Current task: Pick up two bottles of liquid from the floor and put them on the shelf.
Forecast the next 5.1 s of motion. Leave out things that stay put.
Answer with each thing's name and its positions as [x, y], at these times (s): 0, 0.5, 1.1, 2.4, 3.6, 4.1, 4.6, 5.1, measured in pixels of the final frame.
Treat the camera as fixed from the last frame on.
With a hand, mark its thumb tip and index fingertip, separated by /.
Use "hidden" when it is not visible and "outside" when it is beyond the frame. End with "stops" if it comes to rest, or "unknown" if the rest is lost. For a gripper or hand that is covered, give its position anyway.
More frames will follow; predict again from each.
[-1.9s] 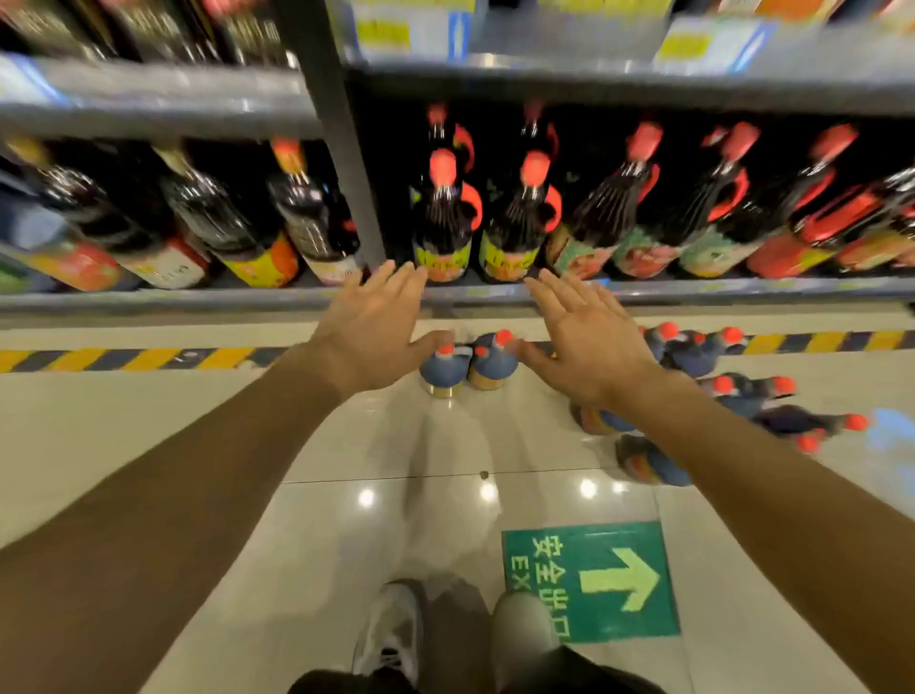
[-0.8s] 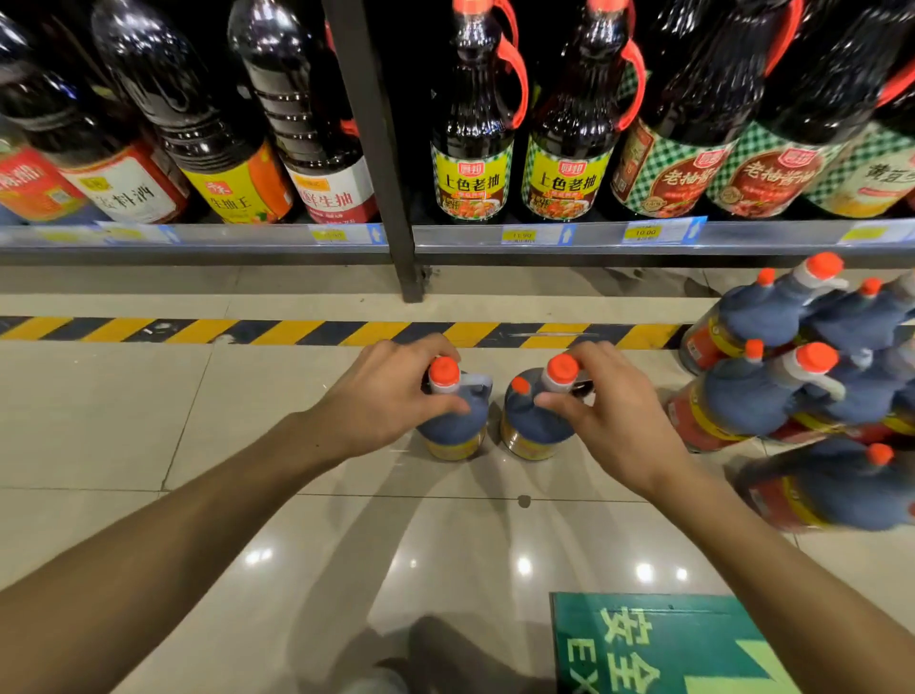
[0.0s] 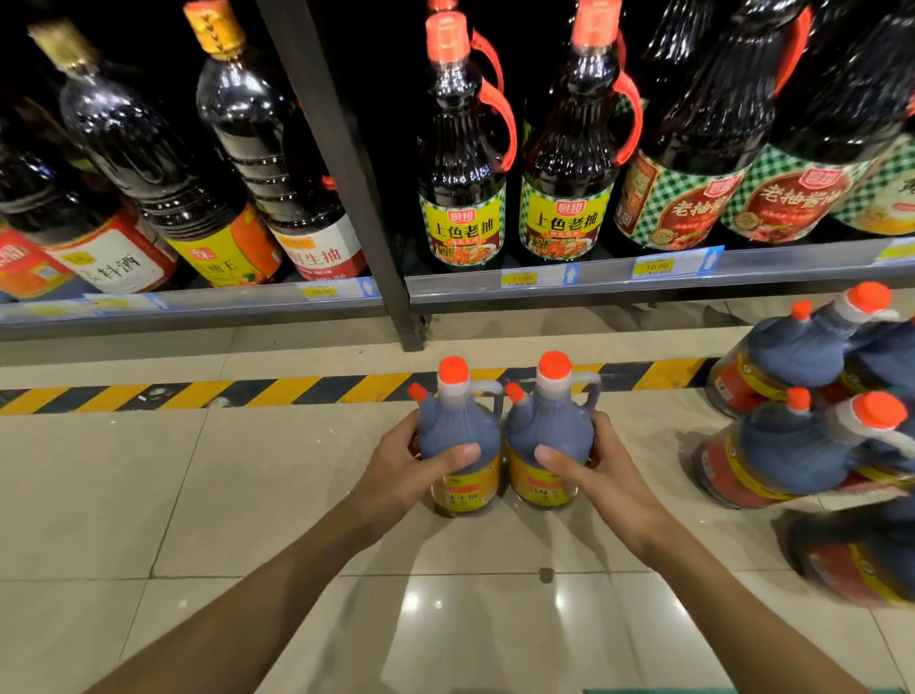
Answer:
yellow-label soy sauce jug: [460, 444] [460, 408] [363, 218] hidden hidden hidden hidden hidden
yellow-label soy sauce jug: [548, 436] [547, 411] [595, 260] hidden hidden hidden hidden hidden
left hand: [477, 454]/[460, 416] [470, 391]/[461, 378] [405, 201]/[410, 224] unknown
right hand: [538, 452]/[554, 413] [542, 388]/[556, 379] [593, 206]/[615, 216] unknown

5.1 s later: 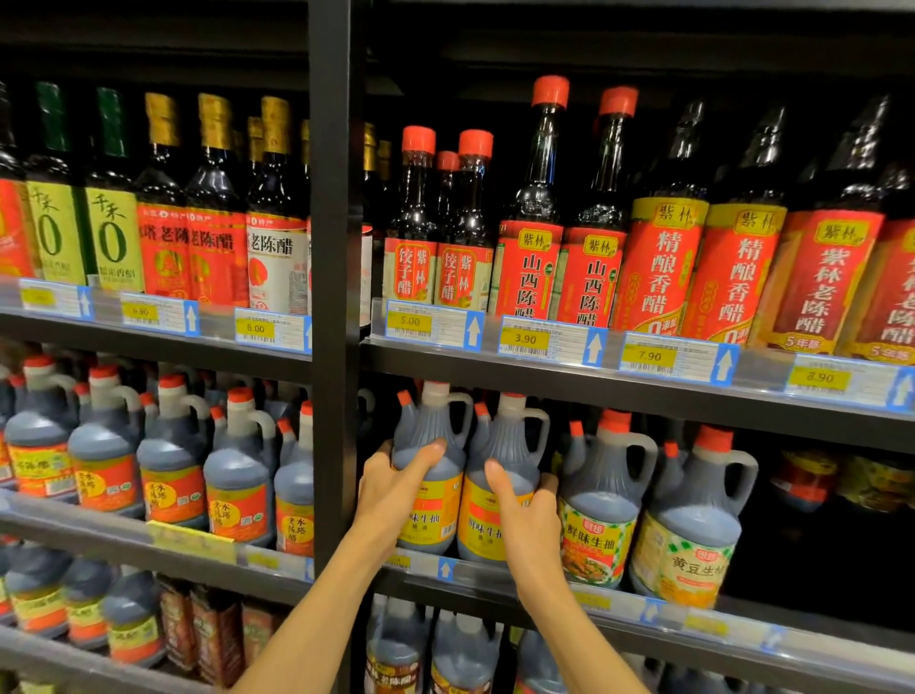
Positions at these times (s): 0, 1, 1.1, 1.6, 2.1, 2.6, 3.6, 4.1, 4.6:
left hand: [448, 437]/[418, 442] [459, 493]/[400, 456] [453, 493]/[399, 455] [455, 508]/[399, 460] [454, 508]/[400, 461] [453, 519]/[396, 463] [453, 519]/[392, 465] [444, 519]/[378, 455] [415, 620]/[402, 520]
right hand: [490, 460]/[527, 464] [460, 494]/[517, 497] [460, 503]/[520, 498] [473, 511]/[525, 497] [469, 512]/[524, 500] [474, 536]/[551, 491] [476, 537]/[552, 492] [483, 532]/[554, 491] [482, 622]/[562, 554]

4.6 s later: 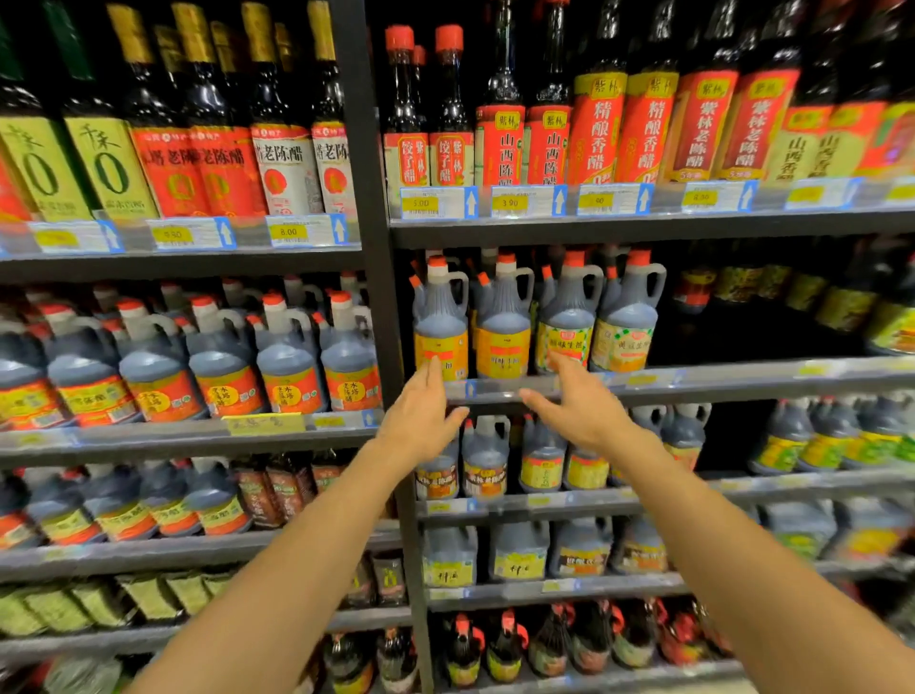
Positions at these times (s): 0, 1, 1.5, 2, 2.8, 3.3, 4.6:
left hand: [468, 407]/[438, 356] [772, 590]/[685, 504] [777, 650]/[698, 573] outside outside outside outside
right hand: [515, 388]/[551, 348] [894, 582]/[851, 492] [895, 661]/[839, 574] outside outside outside outside

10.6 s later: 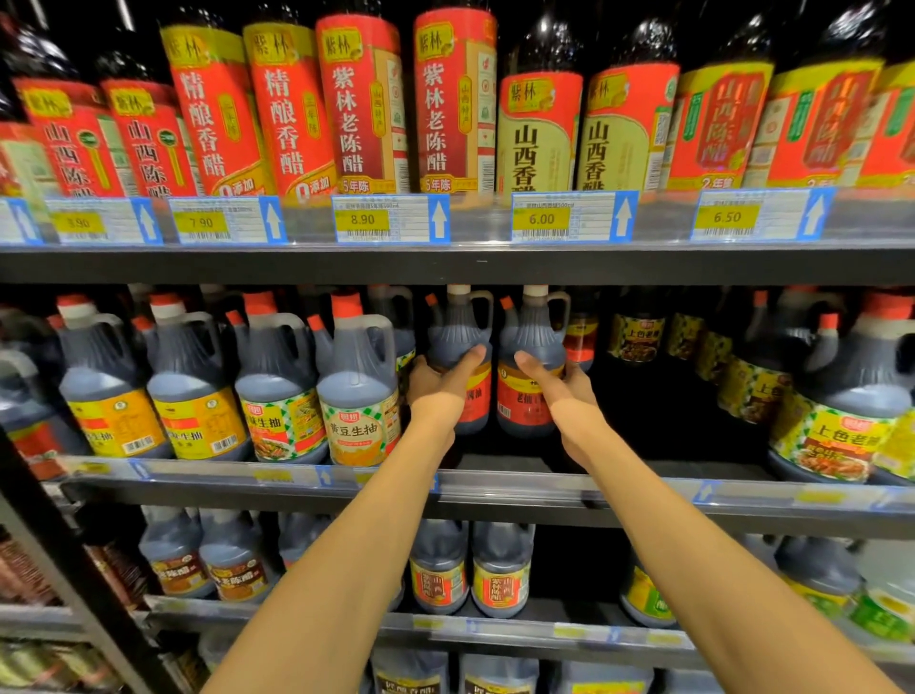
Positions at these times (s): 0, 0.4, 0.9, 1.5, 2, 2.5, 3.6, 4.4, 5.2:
left hand: [482, 342]/[437, 351] [474, 340]/[439, 345] [486, 369]/[444, 376] [481, 375]/[446, 379] [482, 377]/[444, 381] [483, 376]/[448, 382] [452, 506]/[434, 441] outside outside
right hand: [517, 348]/[543, 345] [509, 343]/[539, 345] [497, 381]/[544, 359] [499, 390]/[540, 365] [497, 389]/[540, 363] [499, 390]/[541, 363] [527, 496]/[579, 438] outside outside

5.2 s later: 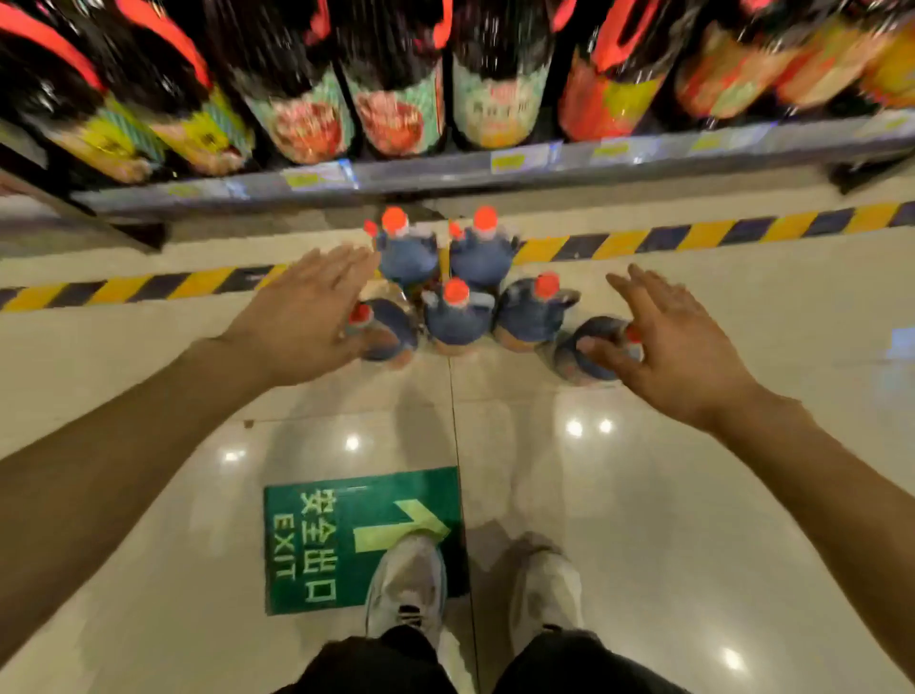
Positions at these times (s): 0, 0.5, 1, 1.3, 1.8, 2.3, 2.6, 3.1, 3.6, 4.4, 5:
red-label soy sauce jug: [383, 331] [385, 341] [399, 368] [425, 388] [437, 392] [444, 378] [455, 375] [460, 389] hidden hidden hidden
red-label soy sauce jug: [598, 351] [588, 365] [579, 395] [533, 422] [525, 419] [528, 399] [526, 374] [545, 389] hidden hidden hidden
left hand: [392, 334]/[366, 261] [374, 330]/[383, 320] [405, 350]/[409, 347] [443, 374]/[448, 368] [449, 422]/[433, 344] [461, 425]/[443, 359] [473, 418]/[452, 357] [478, 420]/[463, 359] unknown
right hand: [580, 338]/[610, 279] [596, 352]/[603, 331] [590, 361]/[591, 345] [528, 384]/[534, 376] [509, 422]/[528, 351] [519, 429]/[533, 372] [514, 402]/[529, 352] [544, 409]/[553, 355] unknown

